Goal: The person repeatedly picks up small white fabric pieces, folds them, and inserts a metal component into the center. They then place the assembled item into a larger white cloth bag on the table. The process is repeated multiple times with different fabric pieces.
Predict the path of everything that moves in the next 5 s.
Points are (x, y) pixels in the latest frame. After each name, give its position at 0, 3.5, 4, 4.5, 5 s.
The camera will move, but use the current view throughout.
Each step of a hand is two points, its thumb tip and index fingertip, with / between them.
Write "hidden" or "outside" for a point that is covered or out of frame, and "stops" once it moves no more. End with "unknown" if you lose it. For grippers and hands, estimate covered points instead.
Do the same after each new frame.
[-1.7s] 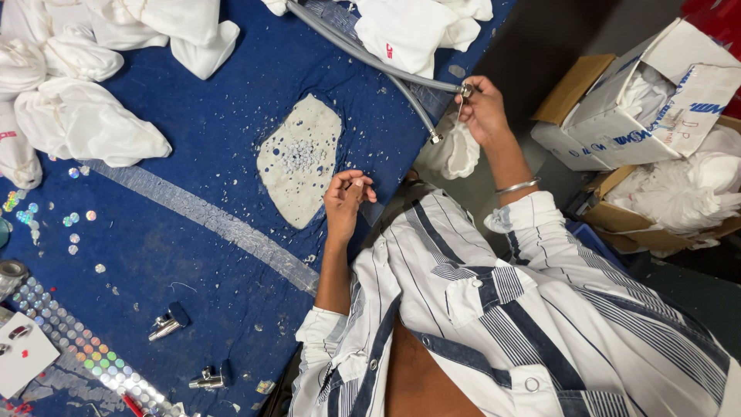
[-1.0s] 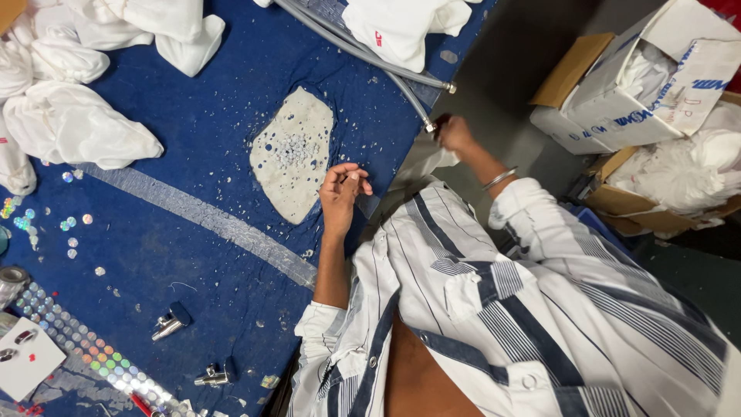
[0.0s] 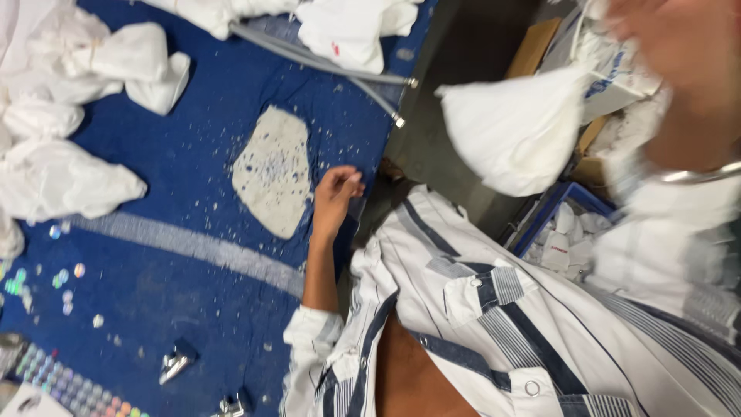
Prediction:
large white drawstring cloth bag: (515, 130) (175, 146) (220, 100) (167, 99) (169, 106)
left hand: (355, 177)/(355, 171) (177, 174)/(124, 209) (236, 147)/(196, 94) (163, 136)/(128, 108) (171, 148)/(131, 127)

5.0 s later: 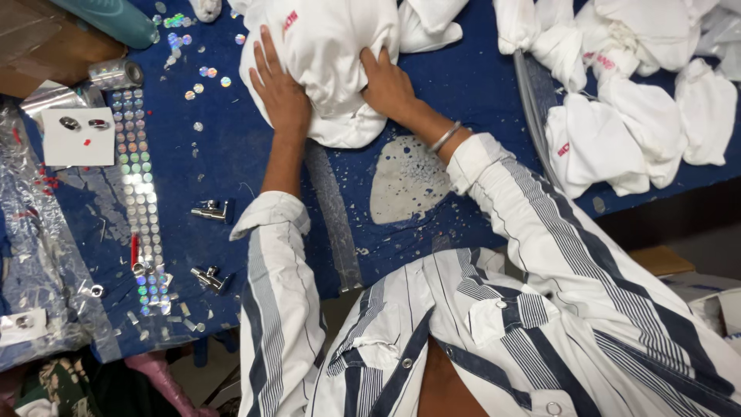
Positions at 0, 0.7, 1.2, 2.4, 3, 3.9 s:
large white drawstring cloth bag: (326, 64) (354, 98) (351, 81) (351, 87) (358, 75) (365, 125)
small white fabric sleeve: hidden hidden hidden hidden (355, 107) (380, 211)
left hand: (292, 77)/(288, 40) (309, 134)/(296, 86) (349, 121)/(326, 55) (336, 118)/(321, 98) (363, 117)/(350, 94) (376, 215)/(374, 209)
right hand: (367, 86)/(364, 50) (360, 160)/(358, 155) (359, 121)/(350, 53) (366, 102)/(364, 89) (372, 134)/(372, 129) (402, 203)/(409, 184)

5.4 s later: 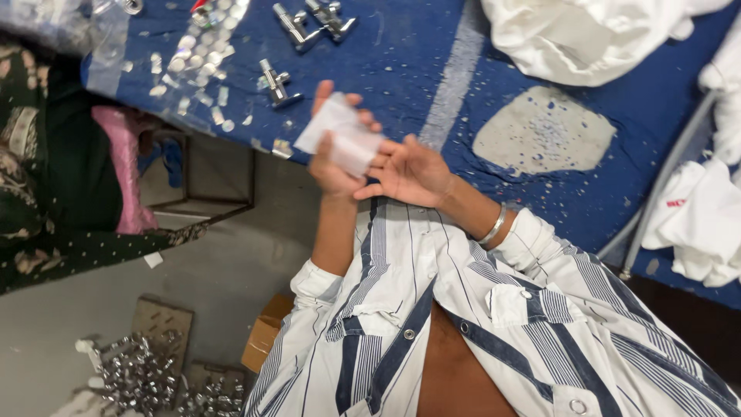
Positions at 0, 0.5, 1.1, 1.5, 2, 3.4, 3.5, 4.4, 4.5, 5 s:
small white fabric sleeve: (340, 136) (252, 153) (304, 103) (397, 103) (512, 173) hidden hidden hidden hidden hidden
chrome angle valve: (278, 85) (283, 71) (362, 124) (412, 120) (492, 180) hidden hidden hidden hidden hidden
pair of grey flexible hoses: (669, 174) (669, 174) (669, 174) (669, 174) (669, 174) (669, 174) (669, 174) (669, 174) (669, 174) (633, 210)
left hand: (325, 136)/(324, 85) (201, 146)/(235, 128) (265, 86)/(275, 59) (377, 81)/(395, 72) (497, 154)/(513, 157) (575, 258)/(576, 248) (576, 258)/(577, 247) (560, 246)/(568, 242) (559, 246)/(566, 242) (554, 248)/(560, 244)
right hand: (414, 134)/(360, 141) (281, 64)/(255, 59) (351, 134)/(339, 108) (417, 141)/(437, 101) (505, 193)/(539, 162) unknown

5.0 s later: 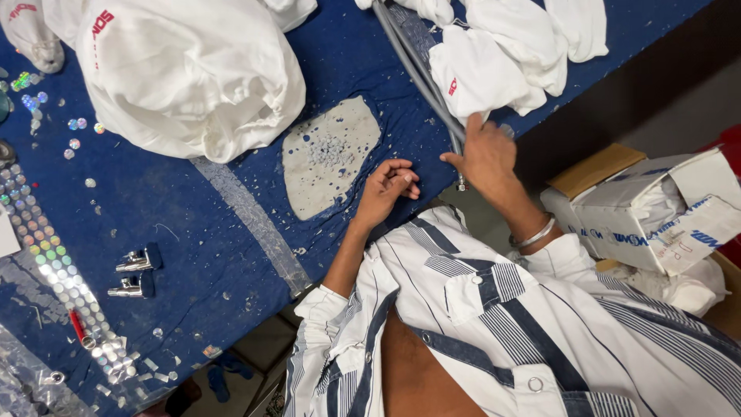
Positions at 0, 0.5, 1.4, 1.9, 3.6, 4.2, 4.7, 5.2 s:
pair of grey flexible hoses: (425, 83) (391, 93) (375, 77) stops
bunch of flat white cloth pouches: (496, 60) (496, 60) (469, 71) (450, 100) (450, 88) (449, 89) (445, 94) (454, 93)
left hand: (407, 176)/(411, 166) (423, 148)/(417, 134) (541, 24)/(515, 6) (508, 64)/(489, 42) (473, 68)/(470, 36) (474, 69)/(469, 38) (473, 69)/(467, 39) (477, 54)/outside
right hand: (441, 157)/(470, 133) (421, 177)/(419, 164) (495, 51)/(533, 0) (464, 90)/(499, 41) outside unknown

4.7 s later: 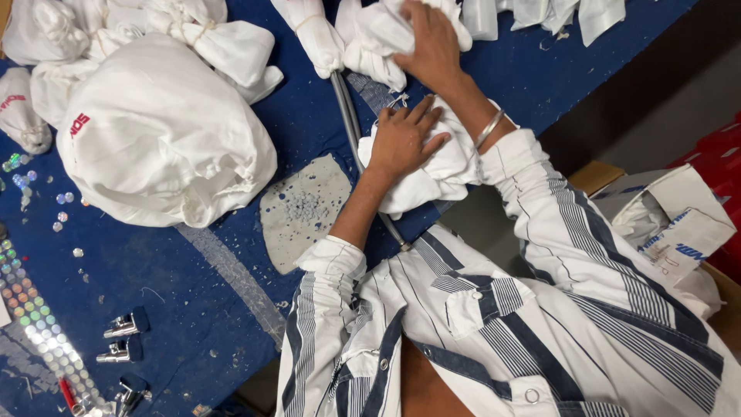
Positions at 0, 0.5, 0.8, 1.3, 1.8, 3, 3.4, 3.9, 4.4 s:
small white fabric sleeve: hidden hidden hidden hidden hidden hidden hidden (230, 316) (217, 363)
bunch of filled white cloth pouches: (403, 37) (407, 38) (410, 38) (382, 55) hidden (344, 92) stops
left hand: (446, 136)/(438, 108) (448, 122)/(405, 73) (443, 71)/(374, 52) (418, 90)/(357, 75) (379, 150)/(336, 130) (330, 273)/(317, 258) (307, 313)/(297, 299) (225, 333)/(224, 318) (207, 373)/(200, 361)

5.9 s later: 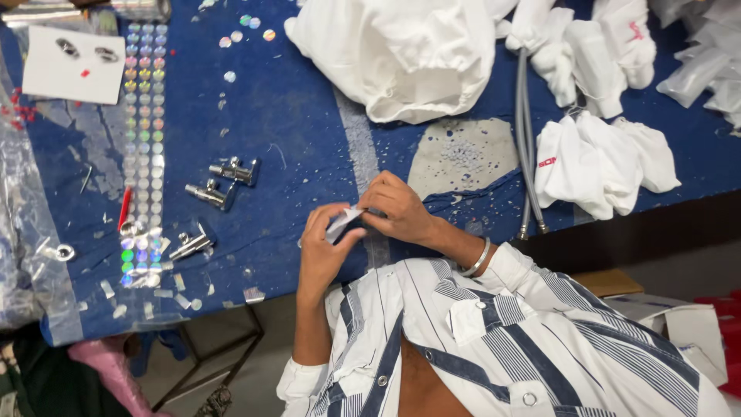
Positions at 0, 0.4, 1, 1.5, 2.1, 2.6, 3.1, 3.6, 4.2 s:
small white fabric sleeve: (343, 224) (344, 219) (340, 220) (368, 225) (359, 214) (345, 223) (250, 276) (250, 272) (280, 224)
chrome angle valve: (236, 171) (236, 171) (236, 171) (236, 171) (236, 171) (236, 171) (236, 171) (250, 158) (319, 203)
left hand: (359, 229)/(342, 206) (342, 215)/(342, 204) (342, 219)/(336, 198) (355, 225)/(347, 219) (329, 242)/(300, 211) (354, 228)/(330, 175) (222, 281)/(220, 254) (217, 280)/(221, 251) (235, 226)/(259, 214)
right hand: (362, 215)/(359, 204) (352, 219)/(352, 203) (353, 219)/(356, 209) (384, 229)/(372, 219) (381, 206)/(361, 205) (403, 198)/(352, 210) (297, 224)/(297, 222) (233, 159)/(236, 143) (329, 207)/(321, 195)

